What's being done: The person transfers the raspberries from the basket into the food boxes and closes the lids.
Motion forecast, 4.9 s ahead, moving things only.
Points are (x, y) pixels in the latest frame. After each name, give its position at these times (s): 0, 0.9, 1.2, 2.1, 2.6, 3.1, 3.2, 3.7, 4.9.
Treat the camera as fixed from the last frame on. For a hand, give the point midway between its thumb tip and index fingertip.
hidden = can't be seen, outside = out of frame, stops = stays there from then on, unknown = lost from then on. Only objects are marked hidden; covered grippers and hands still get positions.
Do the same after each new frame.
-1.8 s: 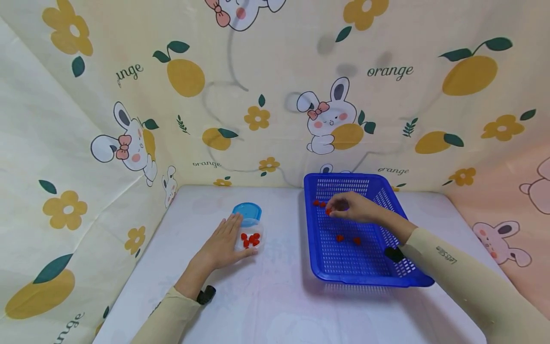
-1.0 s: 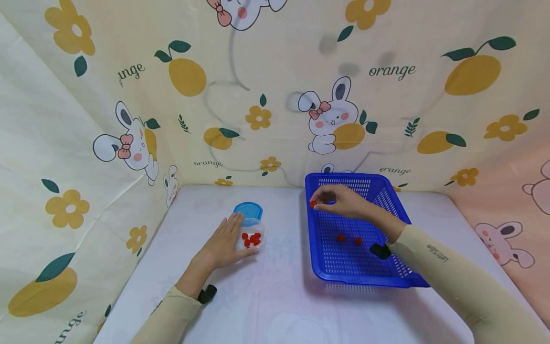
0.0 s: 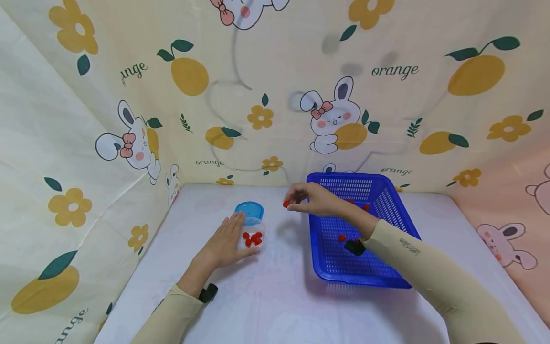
red raspberry: (286, 204) (265, 211) (261, 216) hidden hidden hidden hidden hidden hidden
right hand: (291, 207) (270, 214) (267, 218) (276, 211) (299, 204) (320, 207) (324, 209) (339, 220) (347, 234)

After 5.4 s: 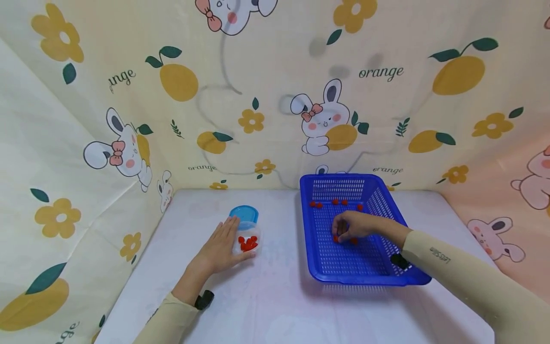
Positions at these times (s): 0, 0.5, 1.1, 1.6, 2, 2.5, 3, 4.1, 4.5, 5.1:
red raspberry: (336, 239) (333, 232) (322, 218) (304, 210) (281, 212) (264, 216) (255, 221) hidden hidden hidden
right hand: (342, 238) (338, 232) (328, 219) (310, 212) (288, 214) (271, 217) (262, 222) (302, 213) (333, 208) (354, 203)

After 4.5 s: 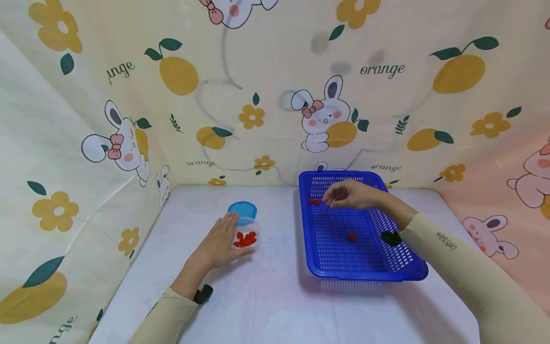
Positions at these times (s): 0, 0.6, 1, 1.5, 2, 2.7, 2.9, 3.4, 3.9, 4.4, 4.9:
red raspberry: (358, 204) (358, 204) (358, 204) (358, 204) hidden hidden hidden hidden (345, 200) (334, 197) (315, 197)
right hand: (332, 205) (353, 200) (358, 199) (359, 201) (361, 203) (363, 206) (363, 206) (362, 207) (351, 203) (337, 200) (318, 197)

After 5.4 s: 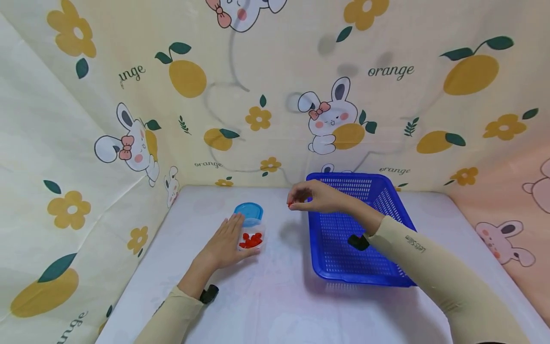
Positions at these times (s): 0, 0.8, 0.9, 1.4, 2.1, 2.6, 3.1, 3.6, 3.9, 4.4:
red raspberry: (290, 204) (261, 216) (258, 217) hidden hidden hidden hidden hidden hidden hidden
right hand: (294, 207) (266, 220) (263, 221) (271, 215) (312, 204) (337, 210) (354, 226) (361, 235) (363, 239) (364, 241)

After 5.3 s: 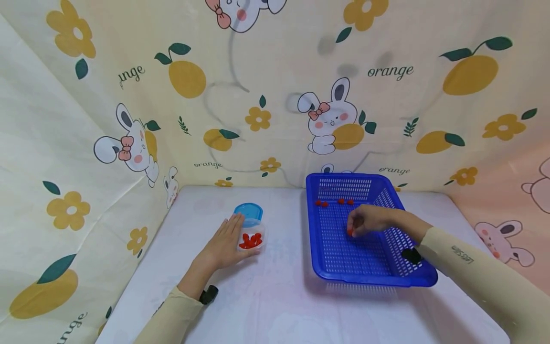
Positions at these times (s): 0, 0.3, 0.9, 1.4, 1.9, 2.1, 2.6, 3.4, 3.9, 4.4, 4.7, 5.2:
red raspberry: (351, 231) (346, 222) (329, 210) (306, 204) (285, 206) (277, 209) (263, 217) hidden hidden hidden hidden hidden
right hand: (356, 233) (351, 225) (334, 213) (311, 208) (290, 210) (283, 212) (269, 219) (279, 205) (310, 193) (333, 190) (343, 190) (351, 192)

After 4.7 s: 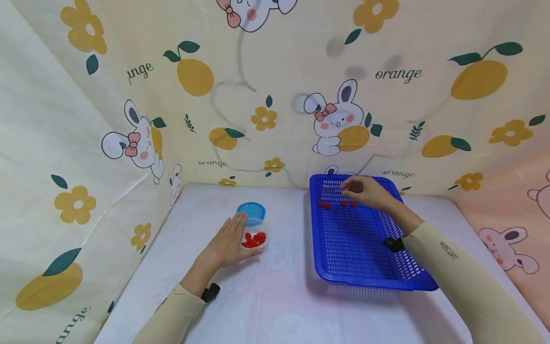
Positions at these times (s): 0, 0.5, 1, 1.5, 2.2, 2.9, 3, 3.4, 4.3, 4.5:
red raspberry: (354, 204) (354, 204) (354, 204) (354, 204) (355, 204) (352, 201) (350, 200) (342, 197) (309, 199) (298, 202)
right hand: (347, 192) (355, 194) (360, 200) (362, 203) (361, 206) (358, 202) (356, 201) (348, 199) (315, 201) (305, 204)

